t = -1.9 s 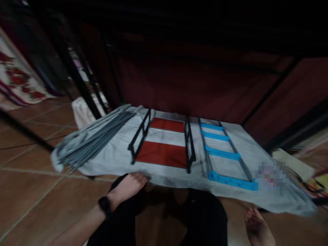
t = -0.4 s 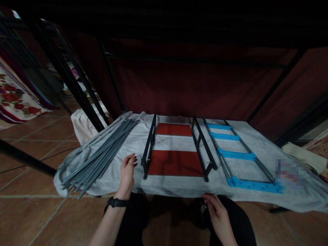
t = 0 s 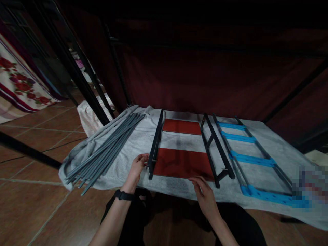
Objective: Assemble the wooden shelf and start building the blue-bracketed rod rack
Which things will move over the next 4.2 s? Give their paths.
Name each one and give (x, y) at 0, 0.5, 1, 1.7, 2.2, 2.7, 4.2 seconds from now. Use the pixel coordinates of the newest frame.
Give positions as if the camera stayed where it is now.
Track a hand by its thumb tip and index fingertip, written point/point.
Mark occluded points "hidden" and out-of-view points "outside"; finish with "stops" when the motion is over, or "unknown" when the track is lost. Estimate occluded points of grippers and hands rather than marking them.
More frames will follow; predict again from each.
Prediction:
left hand: (147, 158)/(149, 157) (147, 174)/(149, 174) (144, 173)/(143, 174) (196, 162)/(193, 152) (197, 162)/(195, 151) (202, 161)/(200, 153) (206, 163)/(210, 155)
right hand: (196, 185)/(189, 179) (232, 189)/(231, 183) (222, 179)/(219, 178) (218, 175)/(215, 173) (217, 176)/(216, 175) (219, 177)/(221, 172) unknown

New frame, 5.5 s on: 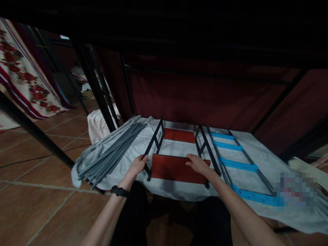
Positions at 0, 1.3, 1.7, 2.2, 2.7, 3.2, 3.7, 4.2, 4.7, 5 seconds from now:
right hand: (187, 163)/(185, 160) (190, 168)/(187, 167) (190, 169)/(187, 167) (191, 169)/(186, 162) (218, 172)/(214, 165) (217, 170)/(212, 167) (218, 169)/(212, 167) (218, 169)/(212, 167) (220, 173)/(215, 161) (215, 172)/(212, 161)

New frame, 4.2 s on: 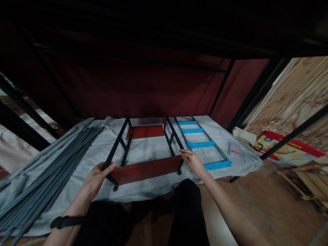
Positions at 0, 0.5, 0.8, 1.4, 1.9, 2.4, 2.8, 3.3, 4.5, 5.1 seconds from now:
wide red-brown wooden shelf board: (147, 170) (148, 170) (147, 171) (147, 172) (146, 173) (147, 172) (147, 173) (148, 174) (142, 175) (142, 177)
black metal shelf side frame: (120, 147) (122, 147) (120, 148) (116, 149) (113, 150) (113, 150) (111, 151) (112, 151) (103, 156) (102, 156)
left hand: (117, 164)/(113, 164) (118, 164)/(114, 164) (116, 163)/(113, 164) (103, 162)/(109, 166) (102, 162)/(108, 167) (104, 162)/(110, 166) (104, 164)/(108, 168) (105, 165)/(108, 169) (106, 172)/(111, 168) (105, 173)/(111, 168)
right hand: (183, 156)/(178, 156) (185, 160)/(179, 150) (180, 161)/(177, 151) (137, 171)/(133, 168) (138, 171)/(134, 168) (138, 170)/(135, 167) (139, 171)/(134, 168) (139, 171)/(134, 168) (139, 172)/(138, 168) (139, 172)/(139, 168)

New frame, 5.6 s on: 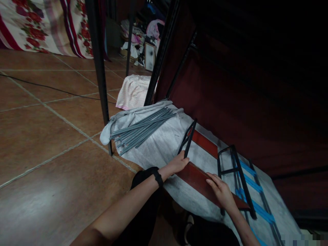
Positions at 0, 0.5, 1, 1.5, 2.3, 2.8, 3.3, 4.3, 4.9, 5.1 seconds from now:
black metal shelf side frame: (188, 141) (190, 142) (193, 146) (197, 148) (200, 148) stops
right hand: (209, 181)/(205, 176) (208, 180)/(204, 173) (208, 180)/(204, 173) (208, 179)/(204, 172) (209, 179)/(205, 172) (209, 179)/(205, 172) (209, 178)/(205, 172) (209, 178)/(204, 172) (210, 179)/(207, 171) (226, 187)/(223, 176)

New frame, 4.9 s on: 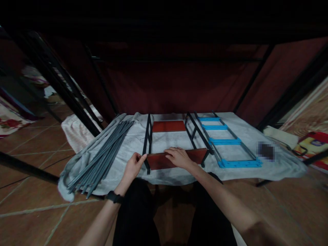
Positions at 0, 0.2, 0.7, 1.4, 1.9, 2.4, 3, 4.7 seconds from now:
right hand: (167, 156)/(164, 152) (175, 154)/(170, 148) (218, 148)/(214, 149) (214, 147)/(215, 153) (213, 145)/(213, 151) (215, 146)/(214, 148) (216, 145)/(213, 150) (215, 143)/(212, 151)

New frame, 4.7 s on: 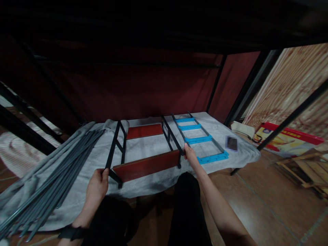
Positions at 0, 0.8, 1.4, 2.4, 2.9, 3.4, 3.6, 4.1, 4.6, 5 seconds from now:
black metal shelf side frame: (172, 137) (170, 137) (170, 136) (170, 137) (169, 138) (168, 139) (163, 139) stops
left hand: (108, 169)/(107, 171) (108, 169)/(107, 171) (108, 169)/(108, 172) (107, 169)/(107, 172) (105, 170)/(106, 174) (104, 172)/(104, 176) stops
right hand: (185, 144)/(183, 152) (184, 145)/(184, 153) (182, 149)/(183, 152) (181, 148)/(184, 152) (181, 148)/(183, 152) (181, 149)/(183, 152) (162, 153)/(162, 148) (141, 164)/(142, 164) stops

